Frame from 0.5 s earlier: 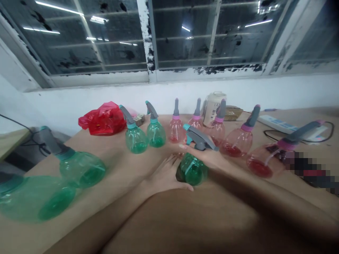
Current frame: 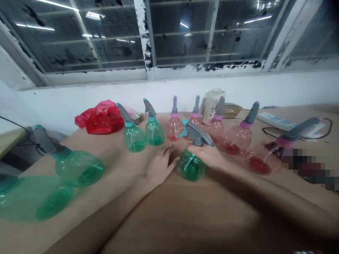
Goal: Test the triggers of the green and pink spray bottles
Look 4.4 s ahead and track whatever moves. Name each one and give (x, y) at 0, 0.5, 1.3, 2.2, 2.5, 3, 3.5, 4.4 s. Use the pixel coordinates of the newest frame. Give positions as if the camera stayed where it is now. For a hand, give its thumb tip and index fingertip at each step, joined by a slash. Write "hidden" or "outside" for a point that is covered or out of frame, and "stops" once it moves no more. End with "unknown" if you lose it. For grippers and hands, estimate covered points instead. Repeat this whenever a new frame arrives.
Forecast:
left hand: (177, 158)/(176, 150) (177, 161)/(175, 151) (180, 160)/(180, 152) (178, 163)/(179, 154) stops

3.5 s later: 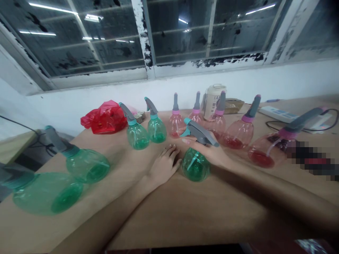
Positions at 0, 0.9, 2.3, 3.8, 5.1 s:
green spray bottle: (196, 158) (197, 158) (193, 158) (120, 149) (113, 146)
left hand: (180, 160)/(181, 150) (180, 160)/(180, 151) (176, 163)/(177, 154) (128, 233)/(137, 211) (128, 232)/(136, 212)
right hand: (184, 144)/(182, 133) (185, 138)/(187, 139) (181, 140)/(180, 135) (93, 129)/(100, 128) (131, 130)/(141, 123)

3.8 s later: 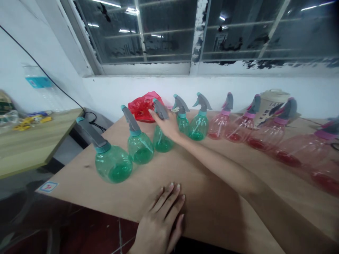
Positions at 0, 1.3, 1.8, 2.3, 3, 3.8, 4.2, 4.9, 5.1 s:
green spray bottle: (183, 122) (180, 126) (188, 134) (238, 158) (249, 157) stops
left hand: (178, 215)/(187, 197) (180, 213)/(186, 198) (185, 210)/(186, 190) (254, 186)/(232, 147) (261, 184)/(238, 144) (262, 184)/(240, 146) (261, 182)/(239, 144) (262, 183)/(244, 144) (263, 183)/(243, 143)
right hand: (151, 111)/(153, 112) (181, 118)/(189, 114) (181, 130)/(190, 125) (239, 164)/(236, 149) (247, 137)/(241, 128) (250, 135)/(253, 141) (249, 136)/(247, 133) (249, 139)/(241, 129) (247, 138)/(244, 132)

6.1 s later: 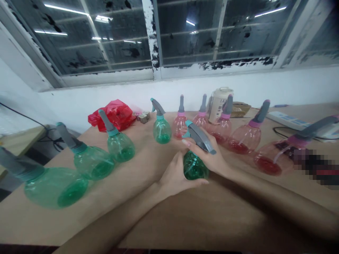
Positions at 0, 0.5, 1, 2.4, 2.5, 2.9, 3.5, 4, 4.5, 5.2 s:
green spray bottle: (196, 159) (195, 159) (197, 160) (196, 159) (197, 159) (196, 159) (196, 159) (196, 159) (196, 158) (159, 155)
left hand: (207, 183)/(193, 148) (208, 184)/(192, 149) (208, 184)/(192, 146) (207, 183)/(192, 147) (208, 185)/(192, 146) (207, 183)/(191, 147) (207, 183)/(192, 150) (207, 183)/(193, 147) (206, 182)/(191, 147) (165, 174)/(152, 148)
right hand: (184, 144)/(185, 134) (182, 150)/(183, 134) (184, 144)/(186, 144) (182, 147)/(185, 140) (184, 145)/(188, 143) (185, 145)/(188, 138) (185, 146)/(187, 135) (184, 145)/(186, 141) (182, 146)/(186, 136) (156, 163)/(165, 145)

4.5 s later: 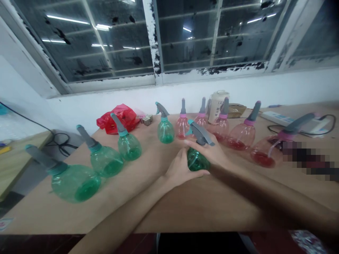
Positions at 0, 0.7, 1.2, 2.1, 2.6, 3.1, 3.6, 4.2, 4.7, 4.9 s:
green spray bottle: (199, 153) (165, 152) (151, 139) (148, 133) stops
green spray bottle: (166, 128) (166, 128) (166, 128) (166, 130) (171, 137) (190, 151) (206, 156) (200, 156) stops
left hand: (208, 173)/(193, 144) (171, 169)/(158, 146) (156, 169)/(154, 160) (158, 167)/(155, 160) (159, 168)/(156, 162) (171, 171)/(168, 161) (214, 178)/(203, 150) (208, 177)/(197, 146) (206, 174)/(193, 149) (207, 175)/(195, 151)
right hand: (187, 142)/(189, 134) (164, 159)/(170, 143) (145, 144)/(158, 133) (160, 123)/(170, 119) (163, 130)/(174, 128) (185, 148)/(195, 143) (206, 158)/(213, 149) (189, 147)/(186, 133) (193, 141)/(186, 132) (194, 141)/(185, 131)

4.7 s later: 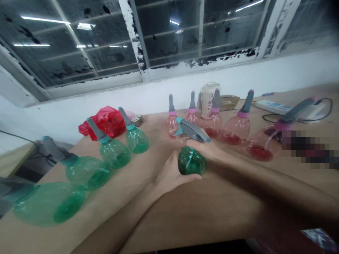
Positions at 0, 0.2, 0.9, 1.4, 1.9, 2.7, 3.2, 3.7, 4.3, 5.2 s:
left hand: (201, 178)/(186, 149) (202, 178)/(188, 151) (202, 177)/(187, 149) (202, 176)/(187, 150) (202, 177)/(187, 152) (205, 181)/(190, 153) stops
right hand: (182, 142)/(174, 133) (184, 142)/(174, 132) (182, 140)/(176, 136) (183, 141)/(174, 135) (179, 139)/(175, 135) (183, 139)/(179, 137) (183, 140)/(183, 142) (182, 142)/(178, 142) (183, 141)/(180, 138) (185, 143)/(182, 142)

